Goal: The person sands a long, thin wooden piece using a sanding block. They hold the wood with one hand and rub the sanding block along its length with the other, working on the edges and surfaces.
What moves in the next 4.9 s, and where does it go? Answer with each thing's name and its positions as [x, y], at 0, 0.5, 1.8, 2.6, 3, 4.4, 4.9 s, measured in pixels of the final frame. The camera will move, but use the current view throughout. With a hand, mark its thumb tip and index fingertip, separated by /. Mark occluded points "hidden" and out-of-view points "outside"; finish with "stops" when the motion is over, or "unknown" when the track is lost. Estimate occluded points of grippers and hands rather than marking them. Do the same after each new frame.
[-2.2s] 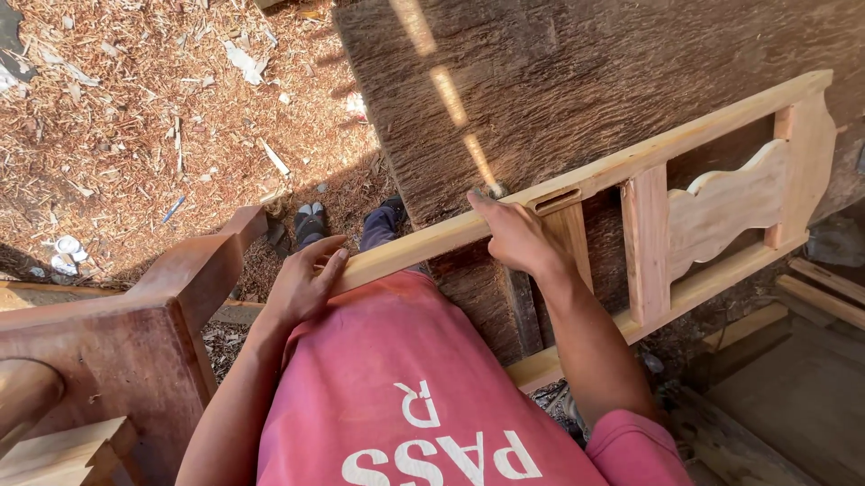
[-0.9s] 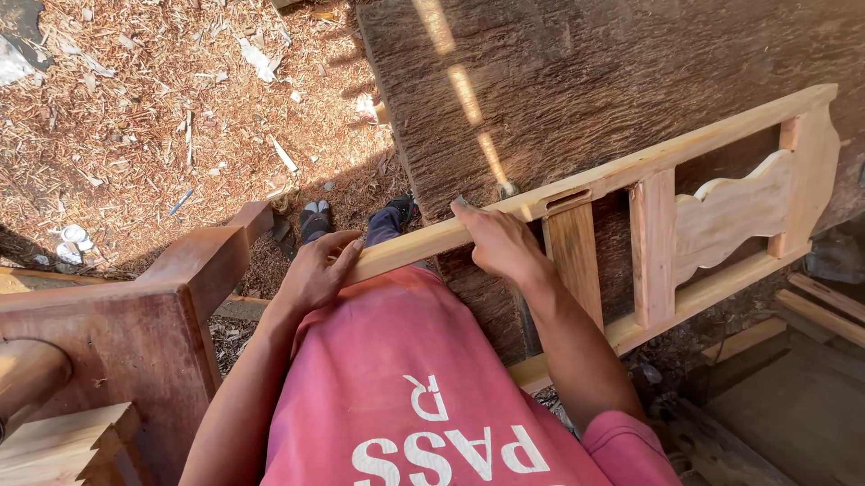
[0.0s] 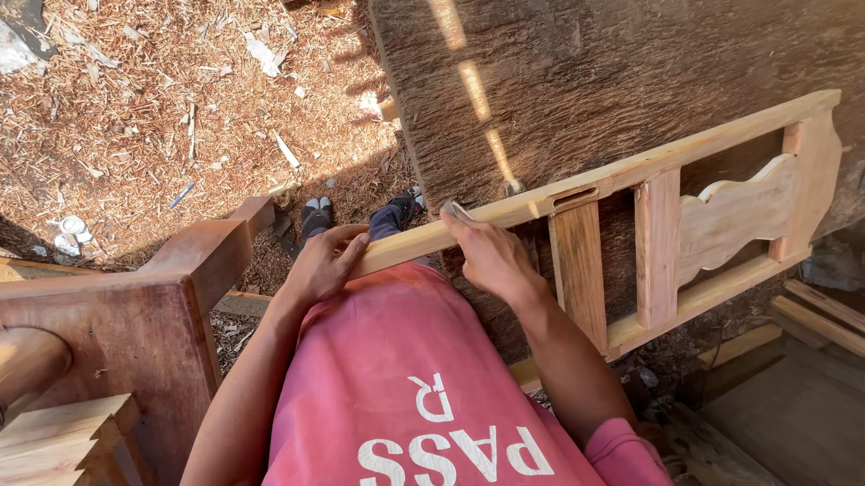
small grey sanding block: [458, 212] [445, 223] [430, 232] [488, 216] [508, 203] [506, 197] [562, 226]
left hand: [364, 237]/[372, 228] [366, 237]/[374, 226] [365, 233]/[372, 224] [368, 234]/[376, 227] [369, 233]/[377, 226] [365, 239]/[375, 232] [405, 214]/[392, 202]
right hand: [487, 254]/[448, 214] [465, 267]/[434, 223] [443, 278]/[414, 222] [482, 261]/[493, 204] [489, 252]/[504, 197] [513, 244]/[500, 183] [558, 274]/[566, 197]

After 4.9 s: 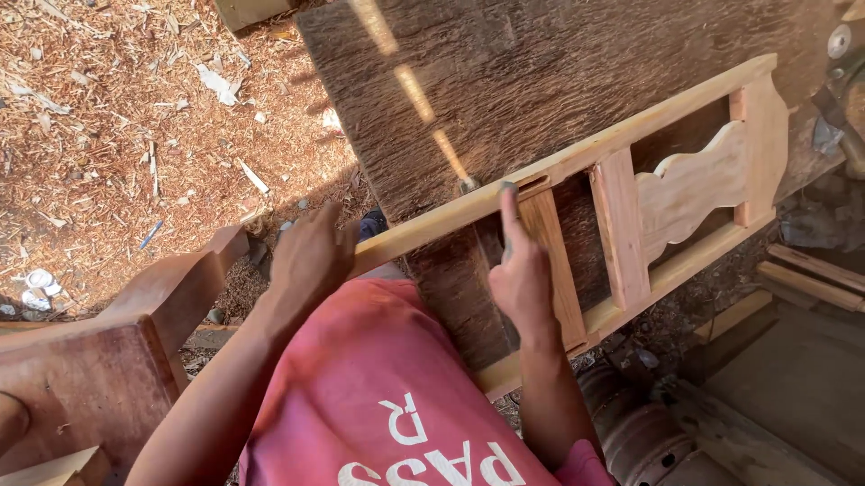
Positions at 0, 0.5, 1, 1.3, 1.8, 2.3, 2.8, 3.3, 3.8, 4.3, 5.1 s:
small grey sanding block: [508, 216] [554, 217] [486, 190] [490, 185] [494, 190] [465, 188] [439, 196] [436, 217] [395, 217] [392, 245] [478, 191]
left hand: [356, 224]/[344, 214] [445, 251]/[445, 205] [307, 290]/[305, 277] [303, 287]/[307, 270] [305, 284]/[308, 268] stops
right hand: [512, 265]/[507, 187] [552, 248]/[557, 187] [510, 240]/[475, 179] [519, 229]/[478, 181] [524, 238]/[483, 185] [495, 236]/[447, 194] [485, 230]/[435, 197] [479, 261]/[430, 221] [433, 249]/[387, 216] [419, 292]/[373, 238] [479, 235]/[463, 185]

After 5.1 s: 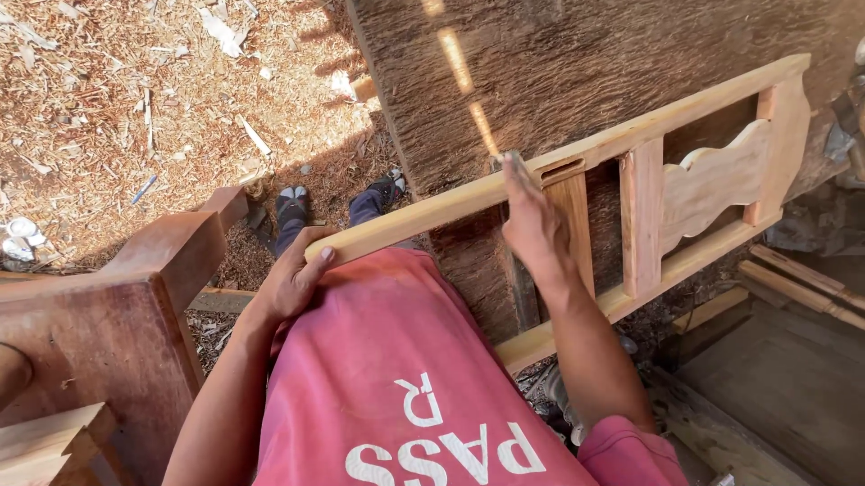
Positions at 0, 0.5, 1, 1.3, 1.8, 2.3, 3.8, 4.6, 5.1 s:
small grey sanding block: [519, 169] [520, 159] [435, 191] [494, 197] [462, 177] [478, 156] [448, 189] [591, 205] [575, 184]
left hand: [329, 248]/[334, 228] [332, 249]/[338, 230] [335, 254]/[338, 230] [336, 253]/[339, 226] [337, 255]/[339, 225] [334, 255]/[340, 227] [327, 251]/[336, 223] [455, 201]/[463, 184] [448, 230]/[459, 188]
right hand: [515, 214]/[503, 161] [532, 205]/[515, 147] [457, 231]/[425, 183] [512, 239]/[487, 187] [481, 223]/[454, 167] [495, 212]/[472, 140] [461, 238]/[430, 182] [607, 272]/[590, 193] [558, 241]/[559, 192]

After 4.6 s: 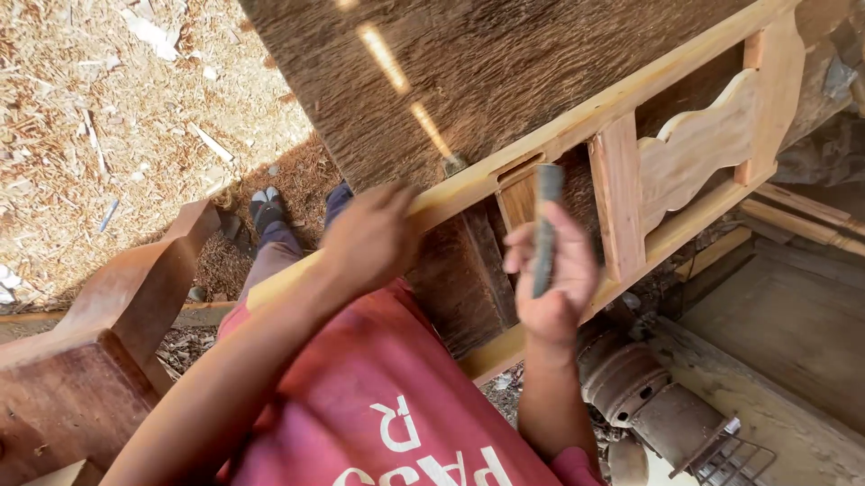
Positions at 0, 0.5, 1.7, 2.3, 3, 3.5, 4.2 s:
small grey sanding block: [546, 227] [539, 182] [512, 160] [497, 171] [490, 161] [485, 166] [444, 206]
left hand: [403, 226]/[411, 204] [402, 255]/[409, 207] [302, 287]/[300, 258] [304, 285]/[301, 258] [303, 283]/[301, 256] [302, 283]/[300, 257] [293, 308]/[259, 270]
right hand: [564, 309]/[548, 206] [528, 245]/[522, 194] [541, 213]/[505, 170] [522, 237]/[476, 177] [511, 224]/[472, 169] [508, 227]/[473, 176] [464, 267]/[427, 209]

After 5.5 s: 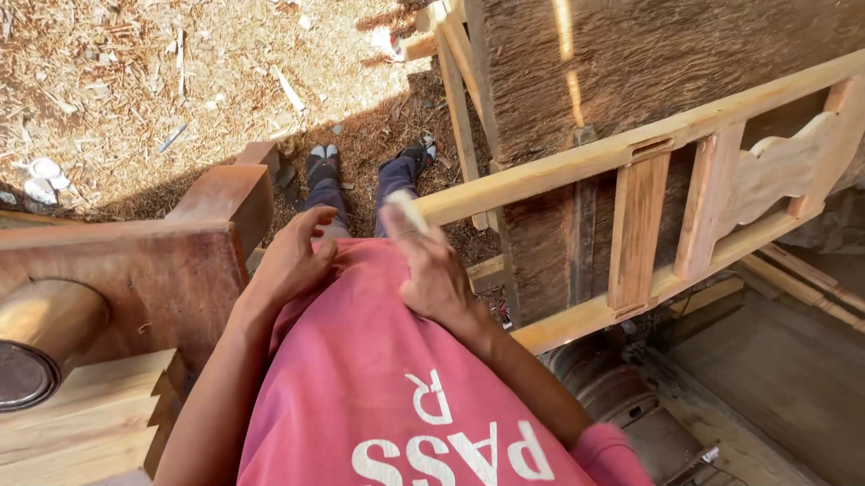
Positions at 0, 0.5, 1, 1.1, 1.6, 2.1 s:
small grey sanding block: [407, 212] [461, 193] [506, 190] [426, 229] [590, 243] [512, 172]
left hand: [330, 243]/[335, 212] [305, 247]/[309, 218] [339, 232]/[334, 211] [376, 232]/[371, 200] [495, 200]/[491, 192] [519, 159]/[515, 171]
right hand: [419, 260]/[383, 208] [449, 242]/[449, 179] [476, 235]/[489, 165] [426, 289]/[403, 203] [631, 301]/[544, 236] [509, 198]/[516, 172]

